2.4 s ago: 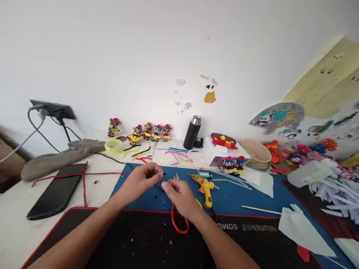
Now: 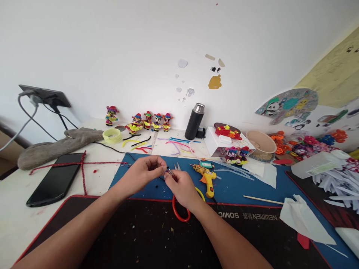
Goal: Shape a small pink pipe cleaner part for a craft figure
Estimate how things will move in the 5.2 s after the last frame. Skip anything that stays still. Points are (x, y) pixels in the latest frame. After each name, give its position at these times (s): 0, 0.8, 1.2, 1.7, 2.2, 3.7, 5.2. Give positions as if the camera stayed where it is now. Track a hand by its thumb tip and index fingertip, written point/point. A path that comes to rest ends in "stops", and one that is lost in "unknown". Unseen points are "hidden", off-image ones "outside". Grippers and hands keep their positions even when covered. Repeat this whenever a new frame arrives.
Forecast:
small pink-red lighter: (170, 173) (170, 173) (179, 165) stops
right hand: (164, 174)/(174, 183) (163, 173)/(171, 183) (171, 164)/(175, 173) (169, 166)/(170, 170) stops

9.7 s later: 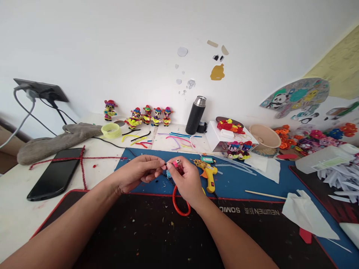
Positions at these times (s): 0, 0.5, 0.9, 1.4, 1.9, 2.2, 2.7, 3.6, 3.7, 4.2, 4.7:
small pink-red lighter: (178, 166) (178, 165) (180, 161) (179, 161) (180, 162) (179, 161) (178, 162) (178, 162) (176, 160) (174, 163) (170, 171)
tiny dark pipe cleaner piece: (165, 164) (166, 164) (167, 159) (168, 162) (168, 162) (167, 162) (168, 163) (162, 157) (161, 156) (161, 156) (164, 161)
left hand: (169, 161)/(162, 172) (167, 162)/(162, 170) (166, 158)/(162, 163) (167, 162)/(165, 167) (167, 160)/(165, 165) (167, 161)/(164, 166) (167, 163)/(165, 167) (163, 158)/(159, 160) (163, 156)/(158, 159) (163, 159)/(158, 160) (166, 161)/(162, 163)
right hand: (169, 163)/(167, 166) (168, 163)/(167, 166) (170, 160)/(169, 164) (170, 161)/(169, 164) (170, 160)/(170, 165) (170, 161)/(170, 166) (170, 161)/(170, 166) (169, 160)/(169, 166) (171, 160)/(168, 167) (169, 163)/(171, 176) (161, 170)/(172, 182)

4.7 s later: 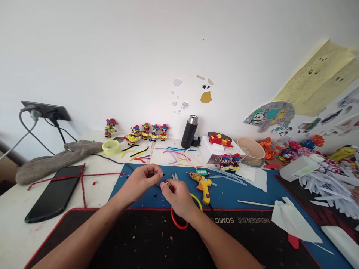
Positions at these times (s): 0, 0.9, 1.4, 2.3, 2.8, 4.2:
small pink-red lighter: (169, 184) (167, 183) (167, 182) (175, 174) stops
right hand: (161, 184)/(170, 194) (161, 185)/(169, 193) (161, 185)/(169, 193) (169, 174)/(171, 181) stops

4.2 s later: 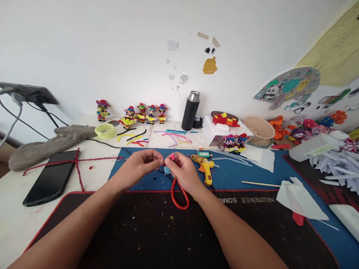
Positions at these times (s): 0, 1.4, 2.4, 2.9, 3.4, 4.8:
left hand: (167, 160)/(163, 163) (163, 155)/(161, 156) (166, 160)/(163, 162) (163, 158)/(162, 158) (164, 160)/(162, 163) (163, 158)/(161, 161)

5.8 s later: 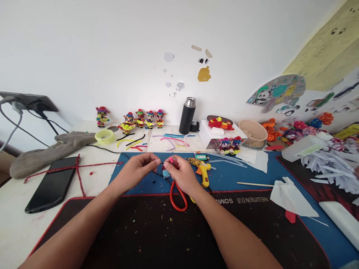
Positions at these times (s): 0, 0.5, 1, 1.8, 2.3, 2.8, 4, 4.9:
small pink-red lighter: (173, 161) (172, 162) (173, 161) (170, 165) (172, 162) (165, 153) stops
left hand: (163, 160)/(158, 168) (165, 163)/(161, 168) (164, 161)/(159, 167) (163, 164)/(159, 170) (156, 155)/(152, 161) (152, 151)/(150, 157) stops
right hand: (164, 162)/(166, 166) (163, 163)/(166, 168) (165, 162)/(167, 166) (163, 166)/(164, 169) (166, 162)/(166, 165) (164, 155)/(165, 155) (164, 154)/(166, 155) (162, 157)/(164, 158)

